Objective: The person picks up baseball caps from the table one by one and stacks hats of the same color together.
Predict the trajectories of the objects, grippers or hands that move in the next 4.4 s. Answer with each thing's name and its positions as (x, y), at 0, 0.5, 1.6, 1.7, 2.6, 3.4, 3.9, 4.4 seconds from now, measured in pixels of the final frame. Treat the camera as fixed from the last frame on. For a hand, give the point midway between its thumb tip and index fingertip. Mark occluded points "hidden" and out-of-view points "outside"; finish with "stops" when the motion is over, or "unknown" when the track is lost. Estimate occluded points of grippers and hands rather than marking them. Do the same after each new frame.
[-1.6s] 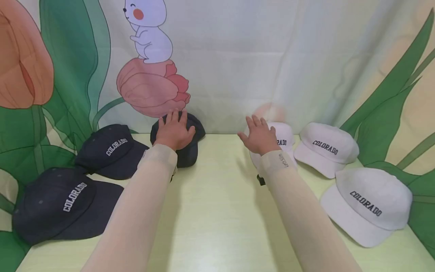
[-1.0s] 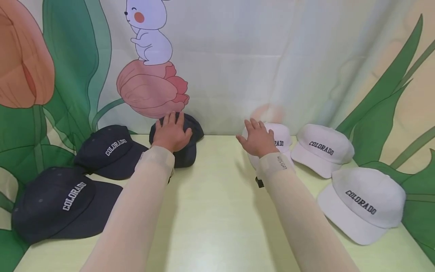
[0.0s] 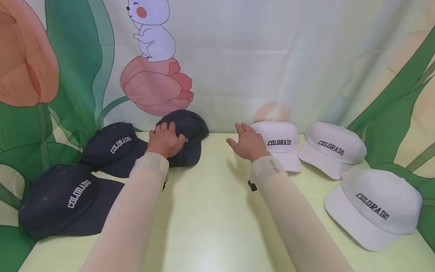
navy COLORADO baseball cap: (185, 136) (185, 136) (185, 136) (185, 136) (179, 138) (184, 141) (188, 140) (194, 144)
left hand: (177, 129) (169, 136) (166, 140) (166, 139) (170, 144) (174, 143) (176, 141) (180, 145)
right hand: (226, 132) (218, 137) (203, 145) (202, 145) (192, 149) (193, 148) (198, 146) (204, 147)

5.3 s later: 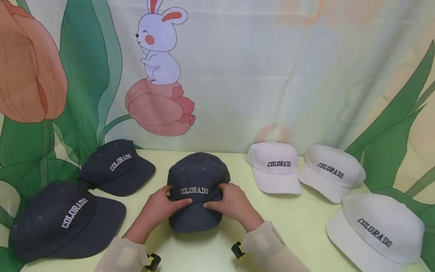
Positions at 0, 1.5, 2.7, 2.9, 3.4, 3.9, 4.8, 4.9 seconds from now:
navy COLORADO baseball cap: (196, 190) (196, 225) (193, 211) stops
left hand: (181, 186) (182, 220) (171, 214) (164, 212) (142, 212) (123, 211) (94, 214) (92, 216)
right hand: (207, 191) (209, 225) (204, 210) (190, 205) (153, 196) (143, 186) (127, 191) (126, 192)

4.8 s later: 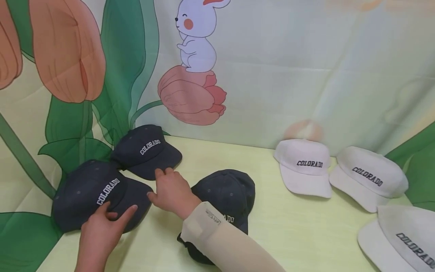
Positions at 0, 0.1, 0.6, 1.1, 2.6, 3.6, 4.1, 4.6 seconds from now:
left hand: (127, 196) (125, 198) (112, 204) (108, 211) (93, 212) (91, 210) (85, 206) (85, 203)
right hand: (157, 177) (155, 178) (150, 181) (144, 181) (135, 190) (133, 191) (135, 194) (140, 187)

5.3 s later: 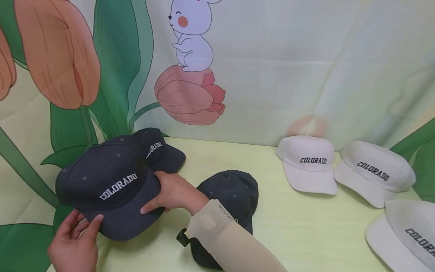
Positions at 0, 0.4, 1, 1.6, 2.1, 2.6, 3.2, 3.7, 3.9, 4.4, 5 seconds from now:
navy COLORADO baseball cap: (112, 187) (127, 184) (145, 182) (168, 184) (186, 187) (202, 187) (214, 196) (218, 199) (219, 201) (221, 202) (224, 206)
left hand: (99, 203) (112, 196) (129, 190) (150, 189) (164, 189) (179, 187) (188, 191) (193, 193) (195, 193) (197, 195) (201, 199)
right hand: (151, 186) (162, 184) (178, 182) (199, 185) (213, 188) (226, 190) (234, 199) (239, 203) (239, 204) (240, 208) (242, 213)

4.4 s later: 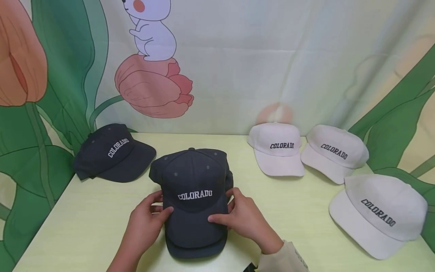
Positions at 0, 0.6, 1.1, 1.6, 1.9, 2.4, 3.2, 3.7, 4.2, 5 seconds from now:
navy COLORADO baseball cap: (193, 195) (196, 198) (198, 201) (197, 205) (196, 206) (196, 208) (196, 208) (196, 207) (189, 214) (189, 214)
left hand: (169, 191) (173, 194) (174, 198) (173, 203) (173, 205) (172, 209) (171, 209) (170, 209) (162, 204) (149, 195)
right hand: (213, 199) (215, 203) (216, 206) (215, 211) (214, 211) (213, 215) (213, 215) (217, 211) (218, 213) (178, 203)

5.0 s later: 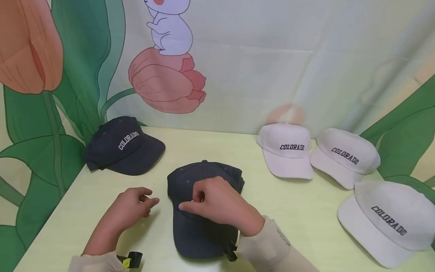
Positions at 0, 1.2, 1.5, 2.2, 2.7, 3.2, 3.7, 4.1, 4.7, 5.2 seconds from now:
left hand: (158, 190) (151, 184) (150, 183) (148, 180) (145, 177) (140, 170) (137, 167) (137, 165) (135, 163) (133, 160)
right hand: (189, 200) (169, 187) (164, 185) (161, 177) (161, 174) (160, 172) (158, 169) (159, 166) (159, 163) (158, 162)

